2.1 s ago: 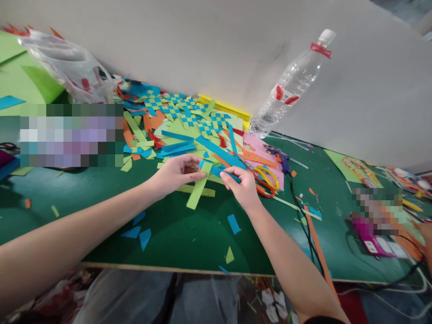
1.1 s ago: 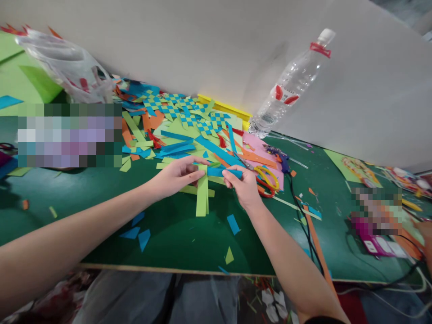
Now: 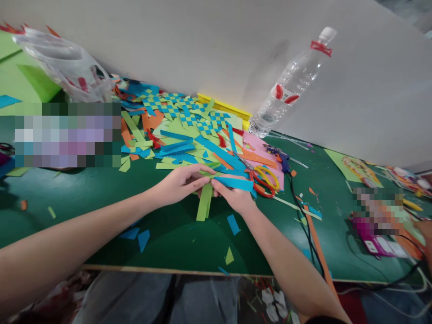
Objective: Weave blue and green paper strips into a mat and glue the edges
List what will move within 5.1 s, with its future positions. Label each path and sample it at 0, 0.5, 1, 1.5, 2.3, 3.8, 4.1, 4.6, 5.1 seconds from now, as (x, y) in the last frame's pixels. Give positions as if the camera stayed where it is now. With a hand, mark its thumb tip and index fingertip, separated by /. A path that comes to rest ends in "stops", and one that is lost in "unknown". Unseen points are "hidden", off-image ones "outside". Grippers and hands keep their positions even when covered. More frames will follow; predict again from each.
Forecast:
folded green paper strip: (205, 200) (205, 204) (208, 202) (208, 205) (206, 204) (187, 175) (187, 177) (194, 178) (189, 175)
folded blue paper strip: (234, 184) (231, 184) (234, 181) (234, 181) (232, 180) (213, 154) (214, 155) (216, 157) (213, 152)
folded green paper strip: hidden hidden hidden hidden hidden (195, 191) (194, 190) (197, 187) (209, 184)
left hand: (212, 180)/(215, 175) (211, 179)/(204, 182) (209, 181)/(214, 178) (209, 183)/(215, 178) (210, 181)/(203, 186) (191, 154)/(190, 157) (191, 153)/(190, 155) (191, 155)/(190, 158) (189, 151)/(190, 150)
right hand: (212, 180)/(216, 196) (210, 183)/(209, 189) (213, 180)/(218, 191) (213, 180)/(218, 192) (212, 182)/(216, 189) (207, 196)/(210, 189) (208, 193)/(208, 189) (213, 183)/(210, 179) (222, 179)/(214, 173)

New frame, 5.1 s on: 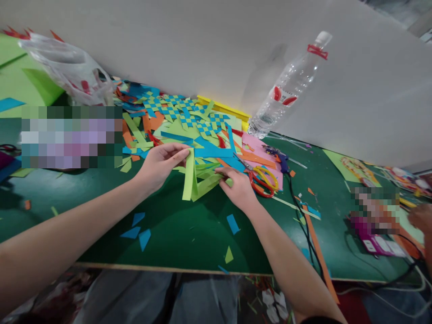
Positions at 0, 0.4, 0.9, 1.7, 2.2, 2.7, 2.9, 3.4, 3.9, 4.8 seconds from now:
folded green paper strip: (189, 176) (186, 175) (174, 164) (187, 180) (190, 186) (192, 192) (195, 195) (197, 197) (198, 196) (200, 200)
folded blue paper strip: (213, 153) (213, 152) (201, 131) (216, 160) (220, 167) (222, 173) (223, 175) (226, 177) (224, 175) (225, 178)
folded green paper strip: (209, 184) (216, 176) (225, 167) (219, 177) (222, 183) (216, 190) (214, 191) (218, 195) (218, 197) (213, 196)
left hand: (189, 152)/(190, 151) (190, 152)/(191, 151) (181, 143)/(181, 142) (196, 157)/(195, 157) (199, 163)/(198, 163) (202, 168)/(202, 168) (204, 171)/(203, 170) (207, 175)/(204, 174) (205, 173)/(203, 173) (205, 178)/(204, 174)
right hand: (222, 179)/(214, 173) (229, 169)/(231, 164) (240, 160)/(244, 161) (236, 164)/(240, 162) (234, 168)/(232, 164) (223, 173)/(222, 167) (221, 175)/(218, 168) (220, 178)/(216, 172) (220, 177)/(213, 173) (214, 184)/(220, 175)

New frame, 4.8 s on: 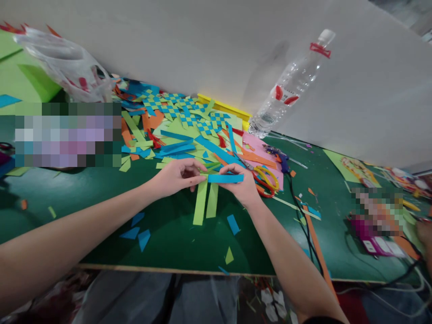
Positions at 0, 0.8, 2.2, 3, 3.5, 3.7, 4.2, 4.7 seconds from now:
folded green paper strip: (200, 201) (202, 203) (204, 193) (203, 196) (203, 197) (204, 197) (200, 204) (194, 204)
folded blue paper strip: (225, 178) (227, 183) (223, 169) (223, 171) (223, 171) (223, 171) (222, 181) (222, 186)
folded green paper strip: (213, 196) (216, 198) (212, 190) (211, 191) (211, 194) (211, 193) (208, 201) (203, 203)
left hand: (206, 178)/(205, 174) (208, 182)/(205, 181) (205, 173)/(202, 171) (206, 174)/(202, 177) (206, 175)/(204, 177) (205, 175)/(202, 177) (206, 183)/(203, 185) (204, 183)/(202, 185)
right hand: (214, 184)/(221, 175) (217, 182)/(221, 172) (211, 182)/(209, 183) (209, 184)/(209, 187) (209, 186)/(209, 191) (209, 184)/(209, 187) (215, 178)/(215, 174) (212, 184)/(211, 184)

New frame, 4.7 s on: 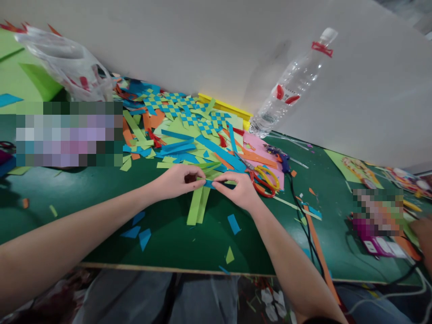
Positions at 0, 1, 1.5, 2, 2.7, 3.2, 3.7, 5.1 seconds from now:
folded green paper strip: (195, 203) (195, 203) (196, 204) (194, 203) (194, 203) (192, 203) (191, 204) (188, 209)
folded blue paper strip: (223, 185) (223, 184) (223, 184) (223, 185) (223, 185) (221, 187) (220, 188) (219, 196)
folded green paper strip: (203, 202) (205, 203) (205, 204) (203, 204) (203, 204) (201, 205) (200, 206) (197, 212)
folded green paper strip: hidden hidden hidden hidden (211, 168) (211, 168) (211, 172) (232, 180)
right hand: (213, 184)/(212, 184) (212, 184)/(210, 184) (211, 184)/(209, 181) (211, 185)/(208, 181) (212, 182)/(210, 179) (228, 172)/(218, 173) (225, 175)/(213, 176) (244, 158)/(244, 157)

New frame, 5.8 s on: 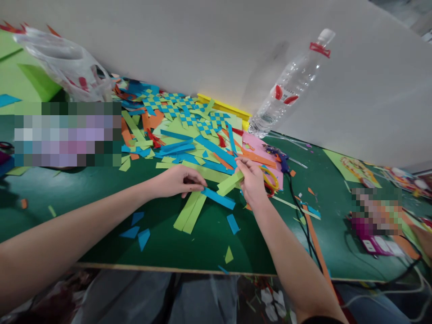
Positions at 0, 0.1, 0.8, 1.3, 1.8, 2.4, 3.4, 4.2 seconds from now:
folded green paper strip: (186, 209) (186, 209) (186, 209) (186, 208) (187, 208) (187, 208) (188, 206) (190, 197)
folded blue paper strip: (219, 198) (219, 198) (217, 200) (218, 198) (219, 198) (218, 196) (217, 192) (216, 179)
folded green paper strip: (195, 212) (195, 212) (195, 213) (195, 212) (195, 211) (195, 211) (196, 209) (199, 198)
folded green paper strip: (230, 183) (230, 183) (226, 187) (226, 186) (226, 184) (223, 196) (217, 204) (214, 192)
left hand: (203, 189)/(204, 189) (203, 189)/(204, 189) (204, 189)/(204, 189) (204, 189)/(204, 189) (204, 189)/(204, 189) (205, 188)/(205, 189) (204, 186)/(204, 187) (202, 175)/(200, 176)
right hand: (237, 160)/(236, 160) (236, 161)/(235, 161) (231, 164)/(229, 165) (232, 164)/(230, 166) (234, 163)/(231, 166) (226, 167)/(222, 166) (214, 181)/(211, 171) (220, 173)/(220, 168)

